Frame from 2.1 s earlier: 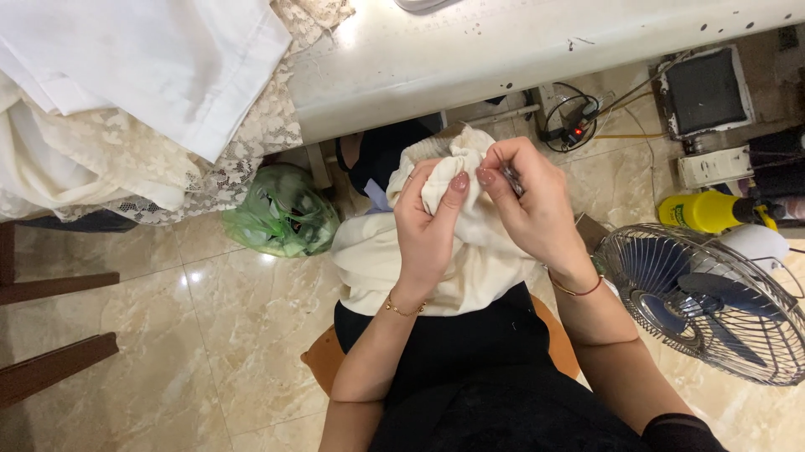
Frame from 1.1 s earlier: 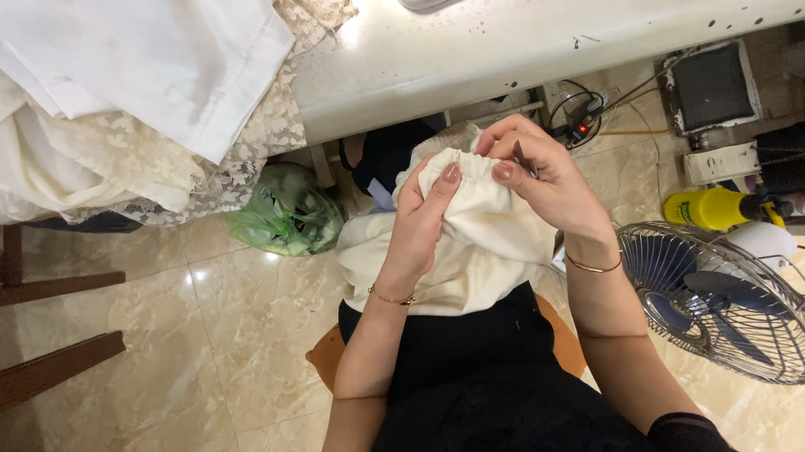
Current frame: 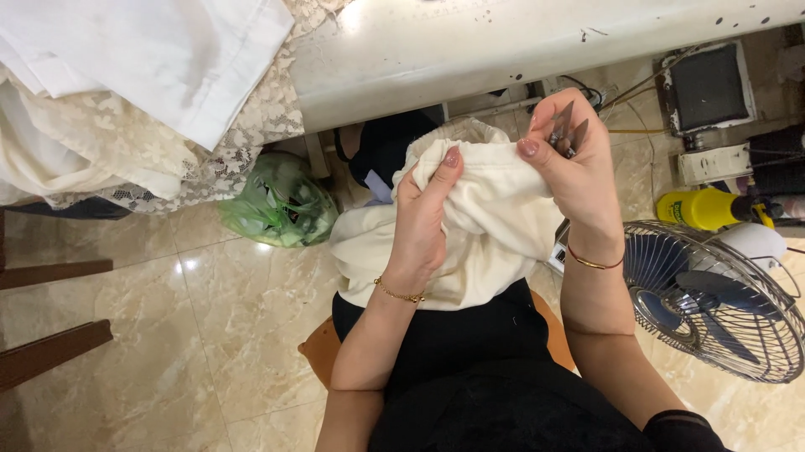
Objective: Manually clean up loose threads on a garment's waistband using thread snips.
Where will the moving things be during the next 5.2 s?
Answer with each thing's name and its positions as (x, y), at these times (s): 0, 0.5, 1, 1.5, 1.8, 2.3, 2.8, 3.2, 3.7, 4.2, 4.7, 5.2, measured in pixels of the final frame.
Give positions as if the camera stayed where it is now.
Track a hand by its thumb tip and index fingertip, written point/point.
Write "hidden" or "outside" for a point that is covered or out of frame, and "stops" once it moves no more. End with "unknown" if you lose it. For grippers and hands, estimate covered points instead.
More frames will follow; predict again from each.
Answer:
metal thread snips: (565, 138) (548, 134) (539, 127) (550, 172) (506, 187) (497, 184) stops
left hand: (451, 155)/(466, 151) (458, 155)/(468, 147) (475, 171)/(473, 152) (471, 168)/(473, 151) (465, 164)/(472, 153) stops
right hand: (519, 140)/(538, 122) (505, 139)/(523, 121) (514, 129)/(511, 120) (535, 173)/(538, 136) (502, 193)/(486, 149) (479, 188)/(480, 140) stops

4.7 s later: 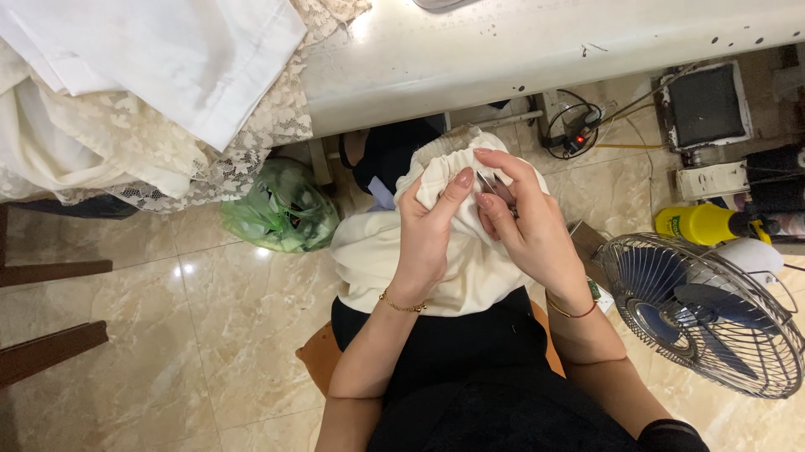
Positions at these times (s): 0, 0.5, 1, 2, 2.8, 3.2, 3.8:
metal thread snips: (497, 192) (498, 192) (504, 200) (512, 209) (516, 210) (508, 197) (514, 167)
left hand: (463, 176)/(472, 169) (464, 177)/(473, 171) (474, 185)/(480, 178) (450, 172)/(467, 168) (447, 169)/(473, 168) (426, 158)/(458, 150) (444, 163)/(462, 151)
right hand: (480, 197)/(484, 153) (484, 194)/(483, 155) (491, 189)/(483, 156) (508, 180)/(479, 154) (517, 176)/(478, 159) (492, 200)/(490, 153) (488, 170)/(486, 169)

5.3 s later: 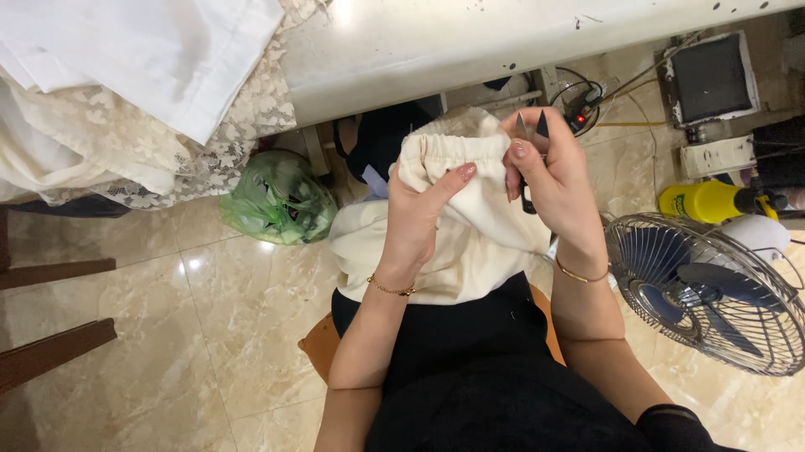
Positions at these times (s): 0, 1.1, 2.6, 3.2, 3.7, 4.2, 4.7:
metal thread snips: (532, 148) (499, 179) (500, 176) stops
right hand: (515, 140)/(512, 131) (486, 183)/(477, 140) (483, 179)/(477, 140) stops

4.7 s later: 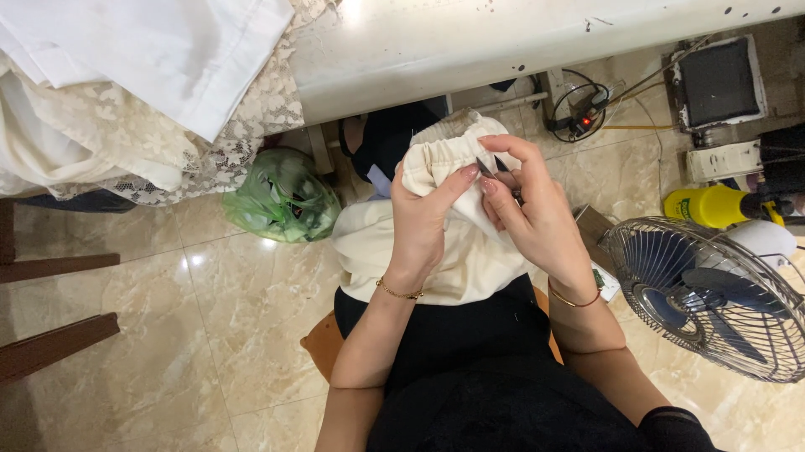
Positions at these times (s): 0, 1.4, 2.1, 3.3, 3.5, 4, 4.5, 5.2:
metal thread snips: (501, 177) (500, 176) (499, 177) (502, 177) (502, 176) (504, 175) (506, 172) (530, 169)
right hand: (485, 183)/(488, 142) (484, 182)/(487, 141) (483, 182)/(483, 144) (486, 181)/(483, 143) (486, 181)/(484, 143) (486, 181)/(486, 144) (494, 177)/(489, 147) (491, 167)/(508, 154)

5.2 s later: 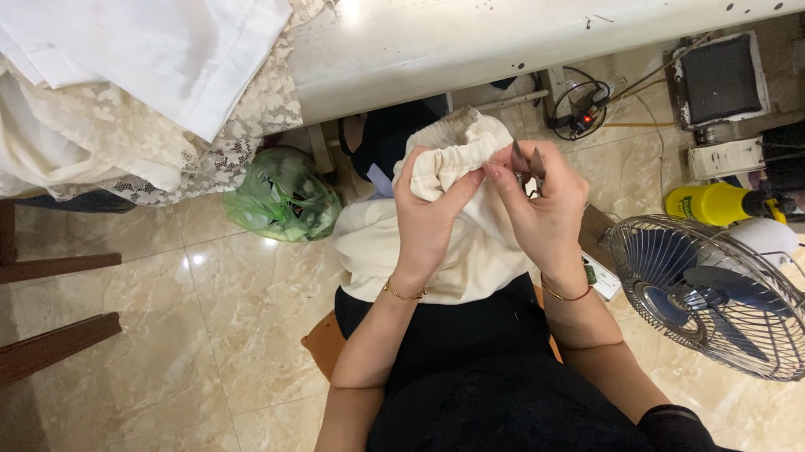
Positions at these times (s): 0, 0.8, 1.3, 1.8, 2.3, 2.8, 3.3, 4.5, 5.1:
metal thread snips: (530, 167) (526, 185) (521, 175) (515, 170) (513, 169) (510, 170) (550, 162) (503, 179) (502, 180)
left hand: (477, 173)/(463, 161) (471, 169)/(458, 153) (463, 166)/(449, 143) (462, 166)/(447, 145) (463, 167)/(447, 145) (469, 167)/(454, 143) (468, 166)/(451, 144) (464, 167)/(439, 156) (464, 169)/(440, 159)
right hand: (491, 165)/(508, 152) (497, 180)/(507, 165) (494, 183)/(519, 153) (498, 176)/(515, 155) (496, 175)/(511, 154) (494, 175)/(510, 154) (546, 162)/(540, 142) (487, 190)/(479, 138) (484, 190)/(478, 140)

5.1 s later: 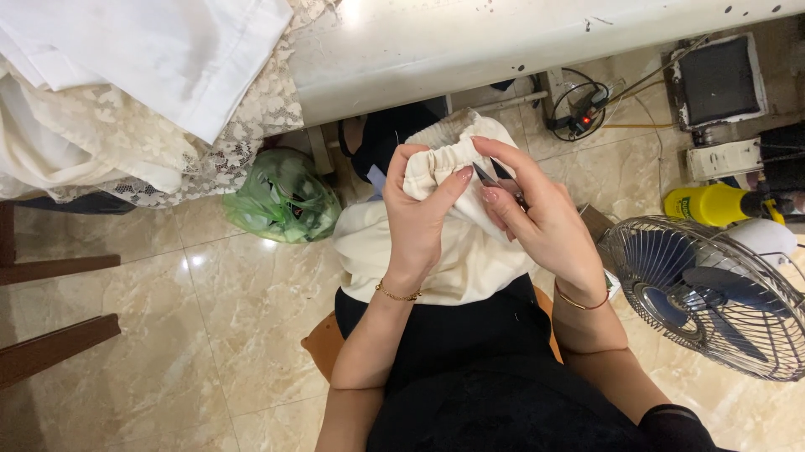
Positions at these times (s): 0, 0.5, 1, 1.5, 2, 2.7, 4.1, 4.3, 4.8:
metal thread snips: (502, 181) (504, 180) (507, 179) (508, 179) (501, 179) (530, 189) (508, 182) stops
left hand: (464, 170)/(440, 160) (465, 171)/(445, 157) (466, 172)/(462, 150) (460, 158)/(485, 157) (464, 165)/(465, 168) (457, 162)/(471, 153) (470, 172)/(443, 152) stops
right hand: (484, 191)/(478, 142) (489, 187)/(479, 141) (495, 183)/(480, 144) (494, 183)/(488, 140) (488, 188)/(485, 140) (531, 176)/(500, 142) (497, 189)/(487, 144) stops

